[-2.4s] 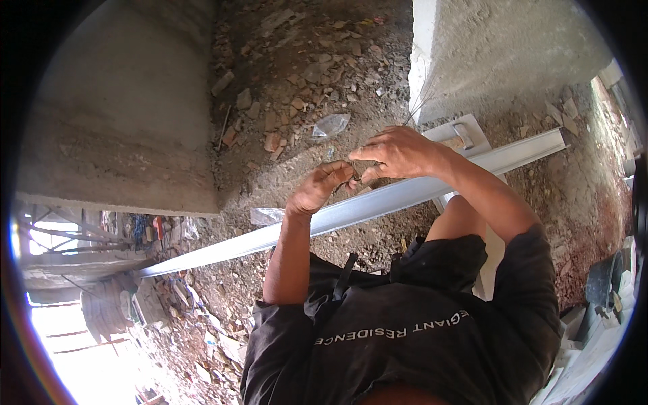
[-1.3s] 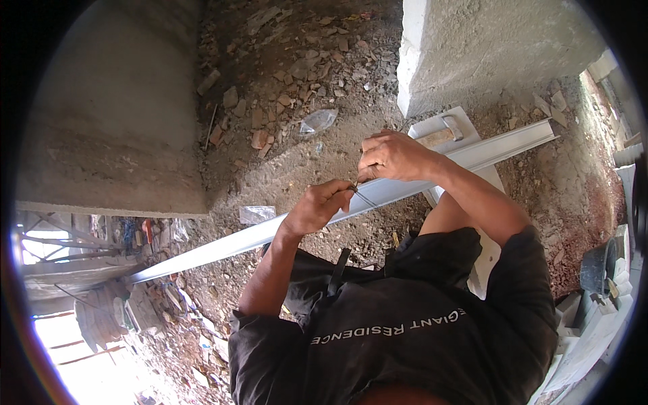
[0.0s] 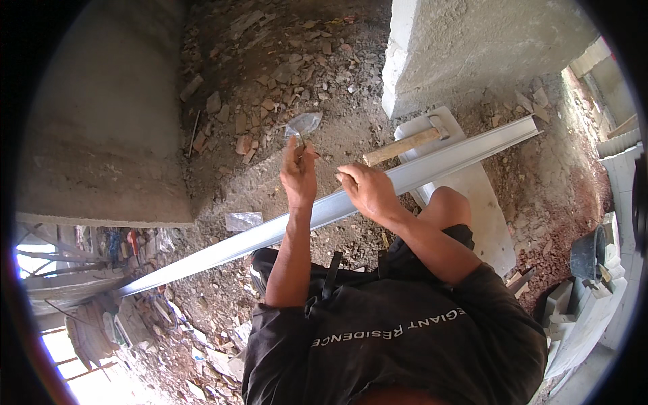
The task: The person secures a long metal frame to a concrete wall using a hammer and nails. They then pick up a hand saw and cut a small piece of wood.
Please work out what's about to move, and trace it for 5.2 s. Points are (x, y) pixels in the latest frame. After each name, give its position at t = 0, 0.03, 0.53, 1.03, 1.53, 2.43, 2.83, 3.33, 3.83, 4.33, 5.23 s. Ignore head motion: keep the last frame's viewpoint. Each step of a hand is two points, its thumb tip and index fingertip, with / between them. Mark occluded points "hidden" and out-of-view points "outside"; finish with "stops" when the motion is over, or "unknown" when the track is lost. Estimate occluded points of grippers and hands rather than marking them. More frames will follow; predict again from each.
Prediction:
bent metal wire clamp: (303, 150) (302, 149) (301, 149) (299, 168) (312, 153) (319, 151) (363, 102) (383, 86) (384, 84) (389, 86) (394, 84)
wooden-handled hatchet: (407, 144) (407, 144) (407, 144) (407, 144) (418, 131) (408, 143) (444, 138) (499, 128) (483, 111) (409, 41) (364, 59)
left hand: (309, 147)/(305, 143) (306, 146)/(304, 142) (286, 145)/(298, 146) (288, 163)/(299, 166) (299, 139)/(309, 143) (310, 139)/(319, 141) (356, 88)/(360, 91) (374, 72)/(377, 75) (372, 71)/(377, 74) (374, 68)/(377, 69) (381, 68)/(371, 65)
right hand: (342, 177)/(343, 170) (339, 181)/(340, 173) (330, 189)/(329, 181) (392, 69)/(399, 78) (381, 150)/(403, 159) (410, 140)/(425, 149) (457, 157)/(455, 142) (488, 165)/(490, 157) (486, 155)/(489, 144) (451, 59)/(446, 38) (415, 62)/(398, 49)

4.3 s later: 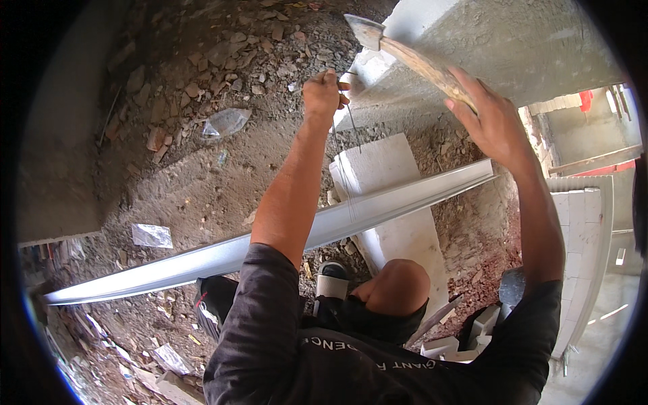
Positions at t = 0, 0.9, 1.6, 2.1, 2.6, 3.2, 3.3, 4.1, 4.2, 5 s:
bent metal wire clamp: (344, 99) (354, 99) (357, 100) (357, 99) (359, 93) (361, 98) (364, 103) (369, 117) (372, 111) (353, 88)
wooden-handled hatchet: (413, 61) (341, 67) (362, 67) (348, 69) (352, 72) (354, 80) (350, 80) (334, 84) (383, 86) (313, 111)
left hand: (333, 72)/(336, 74) (342, 75)/(329, 67) (342, 79)/(322, 70) (345, 77)/(317, 73) (359, 92)/(366, 100) (349, 93)/(369, 101) (349, 94)/(368, 102) (357, 95)/(375, 109) (362, 97)/(379, 110) (344, 96)/(365, 103)
right hand: (454, 101)/(455, 69) (400, 86)/(382, 61) (403, 81)/(392, 57) (393, 77)/(382, 54) (385, 83)/(375, 53) (385, 94)/(384, 65) (381, 96)/(382, 69) (379, 108)/(380, 75) (398, 107)/(404, 81) (357, 126)/(373, 103)

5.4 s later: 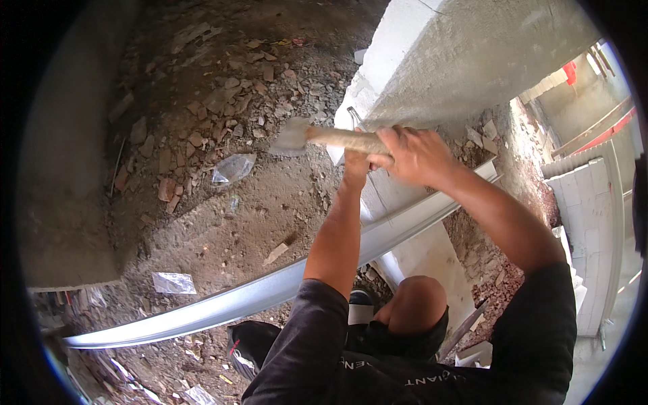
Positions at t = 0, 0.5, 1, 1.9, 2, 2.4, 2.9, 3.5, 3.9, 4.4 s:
bent metal wire clamp: (355, 119) (362, 138) (354, 131) (354, 131) (354, 131) (354, 131) hidden hidden hidden hidden
wooden-handled hatchet: (336, 138) (369, 121) (447, 272) (443, 269) (444, 278) stops
left hand: (359, 132)/(375, 139) (359, 129)/(371, 141) (337, 160)/(329, 157) (309, 298)/(297, 265) (300, 296)/(293, 266) (286, 283)/(282, 263) (288, 281)/(284, 272) (282, 278)/(276, 263) (274, 275)/(259, 248) (261, 275)/(251, 248)
right hand: (380, 152)/(395, 135) (398, 148)/(416, 142) (447, 295)/(458, 293) (428, 292)/(438, 283) (414, 321)/(417, 314) (385, 404)/(385, 403) outside (409, 381)/(408, 380) (451, 350)/(454, 351) (469, 319)/(468, 322)

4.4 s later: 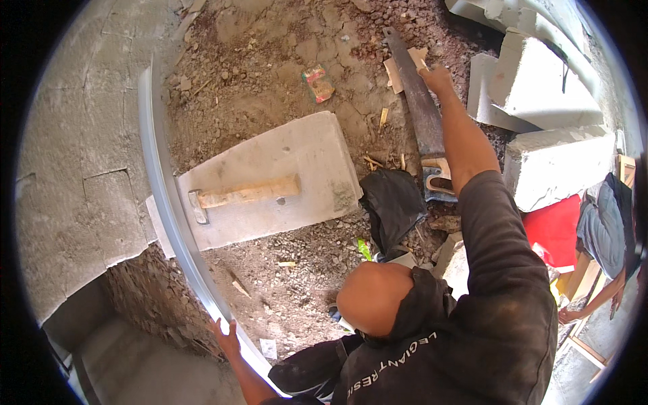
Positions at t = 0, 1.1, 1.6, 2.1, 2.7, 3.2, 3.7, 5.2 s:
wooden-handled hatchet: (241, 193) (241, 193) (244, 192) (230, 210) stops
small flat plywood piece: (407, 69) (279, 212) (250, 246) (263, 160) (282, 137) (292, 132) (287, 136) (300, 131)
hand saw: (424, 119) (424, 119) (424, 119) (424, 119) (421, 127) (413, 119) (374, 160) (381, 160)
left hand: (234, 322)/(218, 318) (277, 226)/(273, 215) (240, 259)/(240, 250) (257, 176)/(245, 168) (271, 143)/(249, 131) (278, 136)/(260, 125) (279, 133)/(258, 126) (284, 126)/(267, 122)
right hand: (421, 69)/(432, 68) (414, 173)/(420, 153) (305, 187)/(299, 163) (397, 182)/(405, 164) (441, 206)/(438, 187) (462, 219)/(470, 205) (434, 247)/(441, 228) (440, 246)/(446, 228)

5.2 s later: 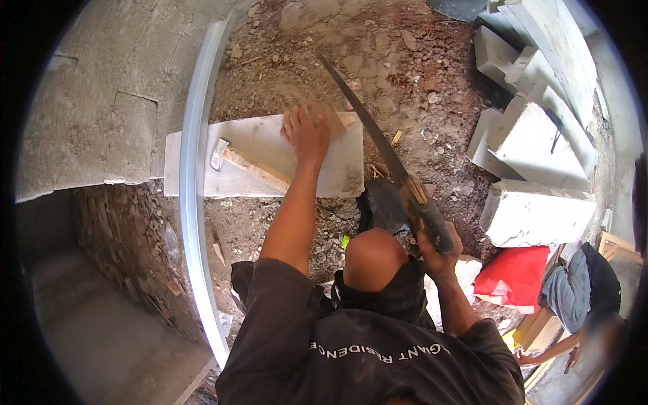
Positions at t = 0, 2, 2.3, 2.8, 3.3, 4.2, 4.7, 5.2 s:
small flat plywood piece: (328, 123) (338, 115) (342, 114) (342, 111) (345, 111) (347, 110) (342, 105) (346, 104)
hand saw: (390, 157) (375, 158) (371, 152) (372, 147) (356, 119) (359, 123) (347, 104) (338, 92)
left hand: (316, 115)/(302, 107) (326, 113)/(312, 99) (329, 113)/(317, 98) stops
right hand: (421, 235)/(428, 222) (394, 225)/(402, 188) (391, 217)/(399, 180) (404, 218)/(408, 182) (387, 182)/(390, 155) (398, 196)/(398, 170) (382, 169)/(386, 144) (378, 161)/(380, 137)

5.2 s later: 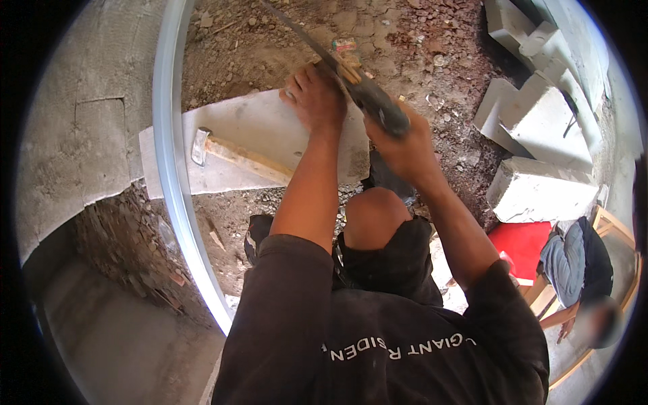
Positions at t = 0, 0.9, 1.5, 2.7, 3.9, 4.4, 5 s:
small flat plywood piece: (342, 73) (350, 71) (344, 80) (345, 84) (359, 82) (356, 79) (339, 71)
hand saw: (336, 65) (341, 70) (398, 155) (362, 107) (374, 109) (406, 162) (412, 164)
right hand: (388, 148)/(390, 119) (392, 150)/(395, 122) (432, 222)/(437, 198) (404, 174)/(407, 151) (404, 174)/(410, 153) (441, 239)/(443, 215) (443, 237)/(453, 208)

